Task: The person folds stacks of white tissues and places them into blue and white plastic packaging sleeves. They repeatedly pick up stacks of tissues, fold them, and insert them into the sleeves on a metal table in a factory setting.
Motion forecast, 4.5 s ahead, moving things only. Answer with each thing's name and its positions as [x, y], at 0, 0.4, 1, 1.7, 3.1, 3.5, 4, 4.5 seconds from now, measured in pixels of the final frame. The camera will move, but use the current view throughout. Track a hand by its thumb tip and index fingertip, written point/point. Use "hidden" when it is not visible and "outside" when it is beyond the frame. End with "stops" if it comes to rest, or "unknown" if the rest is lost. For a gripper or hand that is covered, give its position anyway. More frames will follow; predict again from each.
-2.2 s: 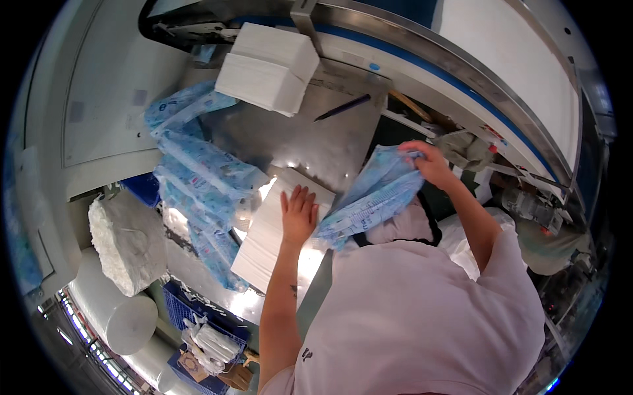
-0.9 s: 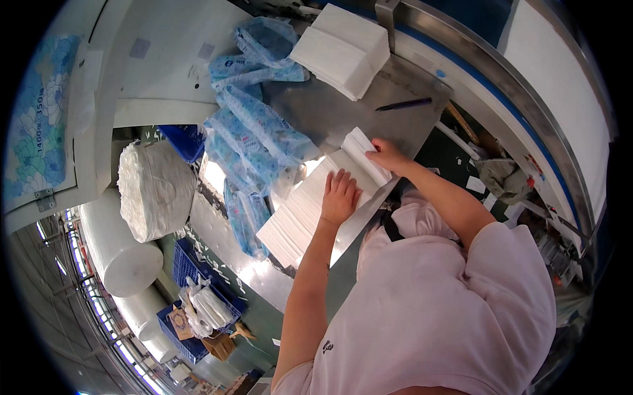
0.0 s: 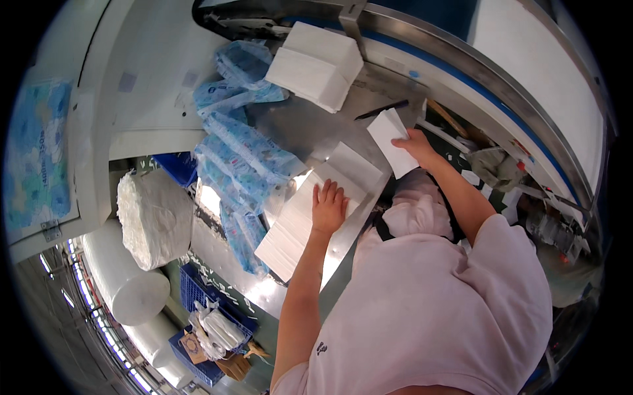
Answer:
thin bunch of white tissues: [394, 142] [489, 229] hidden hidden hidden hidden hidden hidden
small stack of folded white tissues: [312, 58] [312, 58] [312, 58] [312, 58] [312, 58] [316, 57] outside [396, 113]
left hand: [347, 200]/[342, 189] [338, 200]/[336, 189] [338, 200]/[335, 188] [349, 201]/[344, 187] [360, 190]/[352, 189] [361, 192]/[353, 189] [360, 194]/[352, 190] [355, 197]/[349, 193]
right hand: [393, 143]/[393, 137] [493, 243]/[491, 231] [455, 200]/[457, 195] [350, 175]/[350, 167] [310, 86]/[312, 64] [315, 76]/[310, 64] outside [422, 88]/[382, 87]

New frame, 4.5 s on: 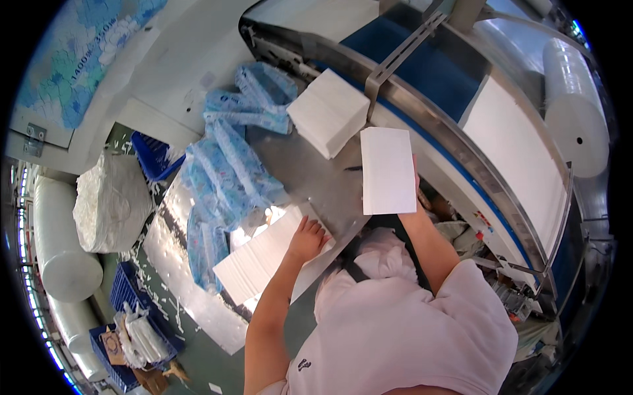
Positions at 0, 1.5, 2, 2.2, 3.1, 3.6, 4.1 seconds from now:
long stack of white tissues: [269, 257] [273, 253] [275, 258] [269, 256] [282, 247] [321, 232] [436, 133]
small stack of folded white tissues: [388, 171] [325, 219] [323, 222] [314, 206] [316, 197] [393, 178] [509, 89]
left hand: [328, 237]/[322, 232] [220, 285]/[225, 293] [244, 269]/[243, 266] [257, 292]/[242, 283] [276, 289]/[251, 277] [297, 276]/[285, 262] [386, 194]/[372, 175]
right hand: [416, 154]/[384, 146] [315, 211]/[319, 215] [304, 234]/[306, 220] [314, 244]/[308, 210] [331, 223]/[322, 202] [383, 228]/[377, 194] [490, 136]/[495, 99]

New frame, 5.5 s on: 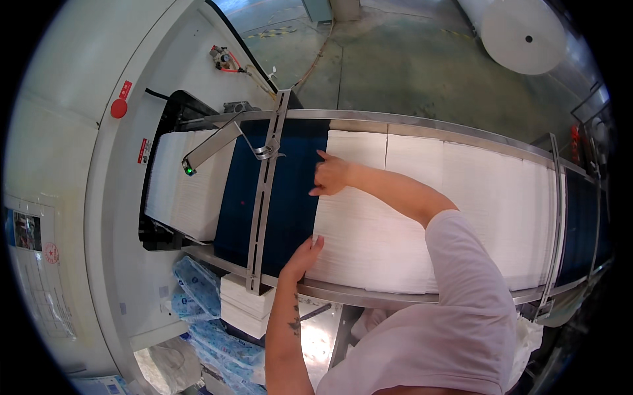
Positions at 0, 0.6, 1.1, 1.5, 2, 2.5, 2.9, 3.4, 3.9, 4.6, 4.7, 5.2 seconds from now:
blue printed plastic sleeve: [198, 281] [198, 281] [198, 281] [198, 281] [198, 281] [198, 281] [198, 281] [198, 281] [198, 281] [255, 393] outside outside
long stack of white tissues: [348, 212] [343, 226] [343, 226] [343, 226] [343, 226] hidden hidden hidden hidden hidden hidden hidden
blue printed plastic sleeve: [248, 389] [248, 389] [248, 389] [248, 389] [248, 389] [253, 386] outside [232, 350] outside outside outside outside
bunch of blue printed plastic sleeves: [228, 354] [228, 354] [228, 354] [228, 354] [228, 354] [228, 354] [228, 354] [235, 340] [274, 394] [275, 384] [291, 386] outside
blue printed plastic sleeve: [191, 306] [191, 306] [191, 306] [191, 306] [191, 306] [191, 306] [191, 306] [191, 306] [202, 308] outside outside outside
blue printed plastic sleeve: hidden hidden hidden hidden hidden hidden hidden outside outside outside outside [208, 375]
left hand: [321, 235]/[323, 238] [325, 273]/[314, 263] [310, 350]/[308, 347] [310, 373]/[310, 373] [286, 394]/[280, 393] [273, 385]/[269, 387] outside [243, 349]/[250, 339] [278, 390]/[276, 387] outside/[282, 388] outside/[290, 389] outside
right hand: [310, 192]/[322, 186] [354, 208]/[346, 197] [464, 282]/[458, 280] [461, 267]/[466, 259] [445, 281]/[447, 274] [292, 319]/[288, 309] [234, 333]/[236, 306] [254, 354]/[255, 346] [216, 307]/[193, 295] outside outside [225, 334]/[219, 332]

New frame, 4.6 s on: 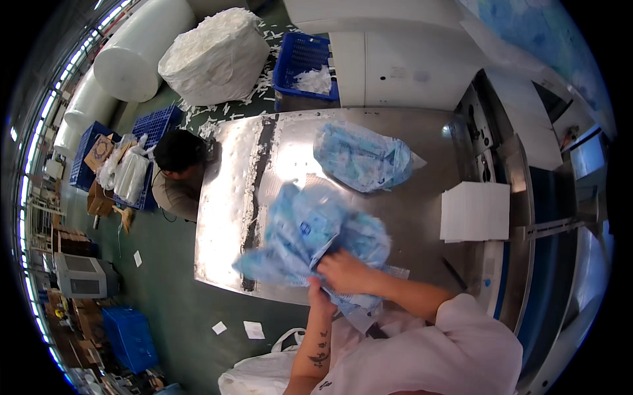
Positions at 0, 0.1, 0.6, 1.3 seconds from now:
blue printed plastic sleeve: [312, 227] [301, 254] [263, 286] [284, 291]
blue printed plastic sleeve: [336, 259] [330, 274] [292, 295] [302, 308]
bunch of blue printed plastic sleeves: [348, 257] [341, 275] [304, 297] [323, 302]
blue printed plastic sleeve: [287, 247] [287, 273] [251, 304] [282, 314]
blue printed plastic sleeve: [364, 158] [364, 158] [363, 157] [249, 349]
left hand: [320, 270]/[327, 261] [315, 275]/[324, 269] [287, 302]/[284, 297] [298, 314]/[311, 305]
right hand: [330, 280]/[325, 270] [329, 296]/[322, 290] [387, 164]/[385, 154] [322, 323]/[313, 319]

